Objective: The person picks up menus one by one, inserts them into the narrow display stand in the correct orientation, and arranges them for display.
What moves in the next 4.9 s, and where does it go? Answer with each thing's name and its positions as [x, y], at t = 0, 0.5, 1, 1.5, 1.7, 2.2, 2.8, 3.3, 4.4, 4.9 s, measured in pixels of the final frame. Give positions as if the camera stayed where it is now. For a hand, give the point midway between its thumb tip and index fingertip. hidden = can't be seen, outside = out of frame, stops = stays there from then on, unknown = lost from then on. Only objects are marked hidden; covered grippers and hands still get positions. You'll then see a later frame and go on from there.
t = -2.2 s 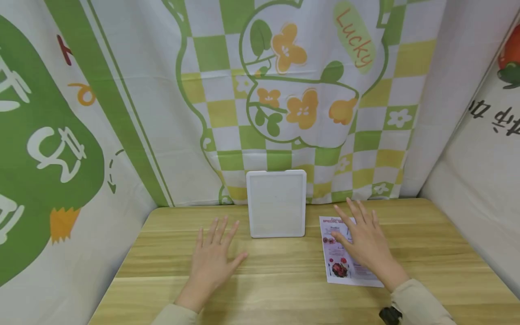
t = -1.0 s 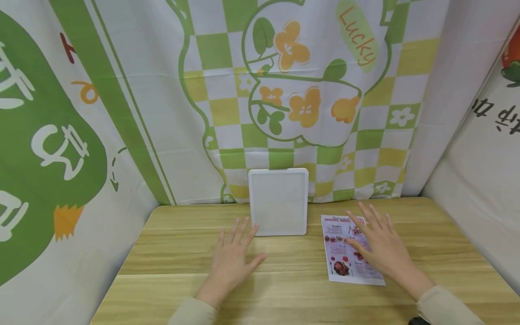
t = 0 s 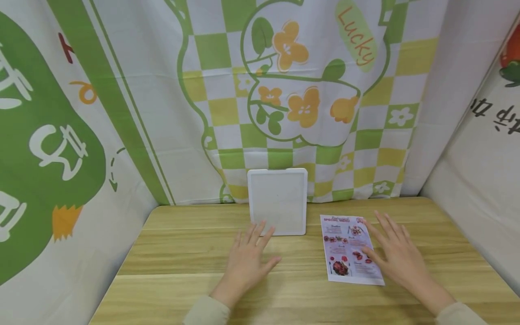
left hand: [270, 240] [277, 241] [284, 242] [287, 242] [290, 242] [297, 244] [310, 251] [318, 255] unknown

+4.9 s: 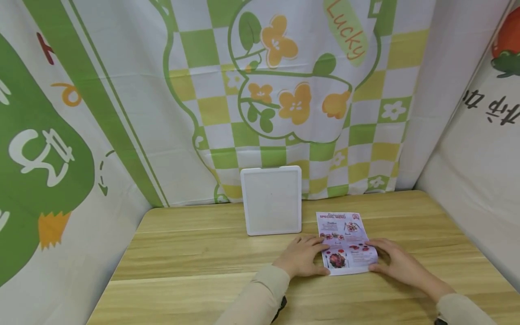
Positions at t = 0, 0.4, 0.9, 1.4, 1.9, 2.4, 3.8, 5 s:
printed paper menu: [345, 243] [346, 242] [346, 241] [347, 237] [347, 235] [345, 231] [305, 217] [281, 190]
left hand: [322, 255] [321, 255] [321, 253] [314, 239] [314, 234] [310, 230] [272, 218] [249, 196]
right hand: [357, 252] [356, 241] [360, 236] [361, 236] [363, 235] [361, 233] [324, 218] [301, 192]

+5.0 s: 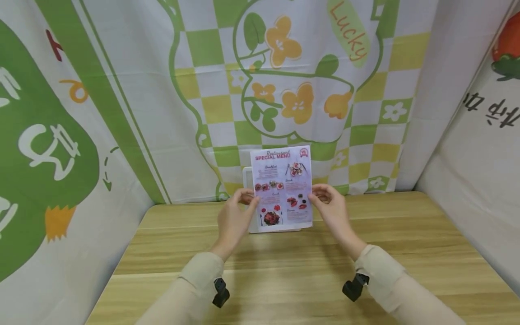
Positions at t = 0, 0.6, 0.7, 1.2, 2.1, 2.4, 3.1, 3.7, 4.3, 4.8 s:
printed paper menu: [283, 188] [280, 172] [280, 166] [280, 149] [269, 122] [267, 124] [267, 138] [269, 151] [270, 162] [272, 167]
left hand: [251, 194] [248, 175] [248, 170] [249, 156] [240, 134] [238, 135] [239, 145] [239, 149] [240, 156] [241, 152]
right hand: [302, 191] [300, 173] [300, 169] [300, 151] [290, 126] [288, 126] [287, 137] [286, 151] [287, 150] [288, 155]

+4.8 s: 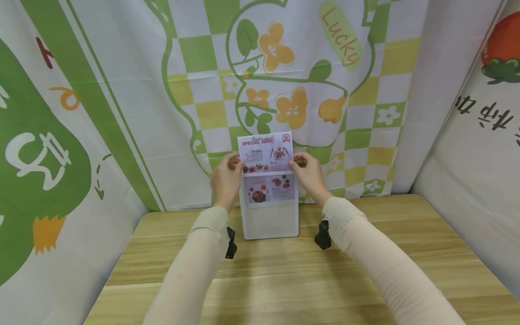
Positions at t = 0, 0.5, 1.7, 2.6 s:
printed paper menu: [267, 172] [270, 176] [268, 193] [270, 202]
left hand: [235, 157] [237, 159] [236, 164] [238, 173]

